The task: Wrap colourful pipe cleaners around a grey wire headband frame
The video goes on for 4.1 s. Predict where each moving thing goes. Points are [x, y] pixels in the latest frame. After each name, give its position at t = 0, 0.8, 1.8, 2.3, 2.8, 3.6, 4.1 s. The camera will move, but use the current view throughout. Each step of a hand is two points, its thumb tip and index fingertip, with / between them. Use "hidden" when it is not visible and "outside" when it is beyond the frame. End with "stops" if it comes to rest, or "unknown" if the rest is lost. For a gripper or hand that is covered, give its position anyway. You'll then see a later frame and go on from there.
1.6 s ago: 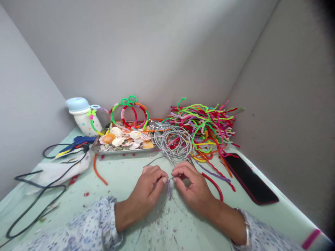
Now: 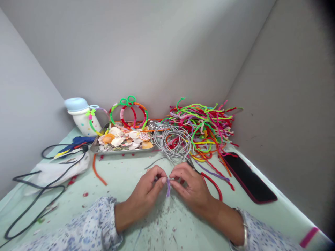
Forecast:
purple pipe cleaner: [169, 185] [167, 180] [165, 179] [166, 178] stops

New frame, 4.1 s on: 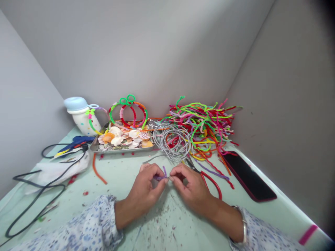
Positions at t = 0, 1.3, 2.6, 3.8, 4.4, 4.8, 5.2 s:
purple pipe cleaner: [164, 175] [166, 167] [165, 169] [164, 179] stops
left hand: [165, 178]/[163, 181] [162, 175]/[167, 174] [165, 175]/[166, 172] [165, 175]/[166, 180] [164, 173]/[167, 179] [165, 173]/[167, 178] [165, 173]/[165, 182]

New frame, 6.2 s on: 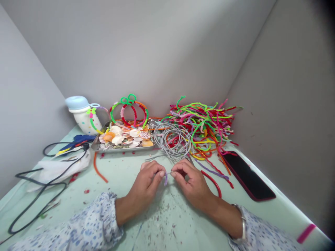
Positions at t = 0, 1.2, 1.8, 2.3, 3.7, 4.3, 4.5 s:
grey wire headband frame: [169, 174] [172, 176] [172, 176] [172, 176] [171, 176] [171, 180] [170, 181]
left hand: [164, 171]/[166, 179] [166, 175]/[168, 179] [167, 175]/[169, 181] [168, 175]/[168, 180] [169, 178]/[165, 182] [169, 181]/[164, 185] [168, 182]/[162, 186]
right hand: [174, 173]/[172, 174] [173, 177]/[169, 176] [173, 178]/[170, 176] [171, 178]/[170, 177] [175, 177]/[171, 176] [174, 177]/[173, 181] [174, 179]/[173, 184]

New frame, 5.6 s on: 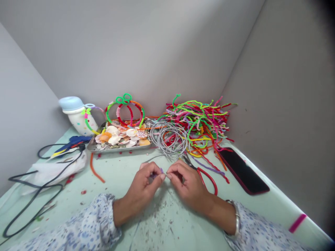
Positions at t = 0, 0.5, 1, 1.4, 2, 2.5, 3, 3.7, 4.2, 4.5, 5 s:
purple pipe cleaner: [161, 172] [159, 174] [158, 175] [159, 172] [161, 166] [161, 165] [161, 165] [161, 165] hidden hidden hidden
left hand: [163, 175]/[161, 179] [163, 177]/[161, 178] [161, 177]/[159, 180] [162, 174]/[160, 175] [161, 171]/[162, 171] [161, 172]/[163, 170] [162, 173]/[163, 170] [162, 172]/[163, 168] [162, 172]/[163, 172] [162, 172]/[162, 174] [162, 171]/[164, 172]
right hand: [170, 174]/[168, 176] [170, 174]/[168, 177] [171, 173]/[169, 167] [171, 171]/[172, 173] stops

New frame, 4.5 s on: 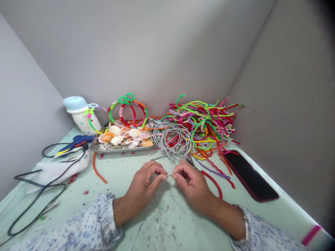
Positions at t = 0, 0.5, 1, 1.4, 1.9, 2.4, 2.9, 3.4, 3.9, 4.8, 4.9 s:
purple pipe cleaner: hidden hidden hidden hidden [165, 179] [165, 179] [163, 178] [162, 177] [164, 174] [164, 170] [164, 169]
grey wire headband frame: [170, 175] [170, 174] [169, 175] [169, 175] [169, 176] [169, 176] [169, 175] [170, 170] [172, 169] [173, 168] [173, 166]
left hand: [165, 175]/[165, 177] [165, 174]/[167, 175] [163, 173]/[165, 178] [165, 175]/[166, 178] [165, 174]/[165, 181] [166, 173]/[165, 180] [166, 173]/[165, 179] [162, 169]/[161, 176] [161, 169]/[162, 176] [160, 169]/[167, 171] [159, 167]/[165, 165]
right hand: [174, 174]/[175, 179] [174, 174]/[176, 178] [174, 174]/[175, 178] [174, 174]/[175, 179] [174, 175]/[174, 179] [174, 174]/[175, 178] [174, 173]/[175, 178] [176, 169]/[176, 164] [178, 167]/[177, 163] [179, 167]/[177, 165] [181, 165]/[178, 163]

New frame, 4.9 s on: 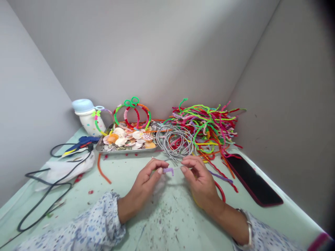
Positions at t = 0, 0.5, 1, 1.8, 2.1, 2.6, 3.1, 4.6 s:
purple pipe cleaner: [168, 170] [171, 167] [168, 176] [171, 180] [171, 179] [171, 182] [169, 181] [171, 184]
grey wire headband frame: [177, 167] [180, 164] [176, 172] [174, 179] [174, 178] [173, 178] [175, 176] [176, 176]
left hand: [163, 169]/[169, 167] [162, 173]/[166, 165] [169, 178]/[171, 173] [170, 179]/[173, 180] [169, 179]/[174, 181] [170, 178]/[171, 184] [169, 177]/[170, 185] [171, 181]/[172, 190]
right hand: [184, 167]/[182, 165] [188, 164]/[187, 159] [184, 172]/[181, 168] [178, 181]/[173, 181] [178, 182]/[174, 183] [179, 183]/[174, 184] [182, 176]/[178, 170] [184, 173]/[181, 173]

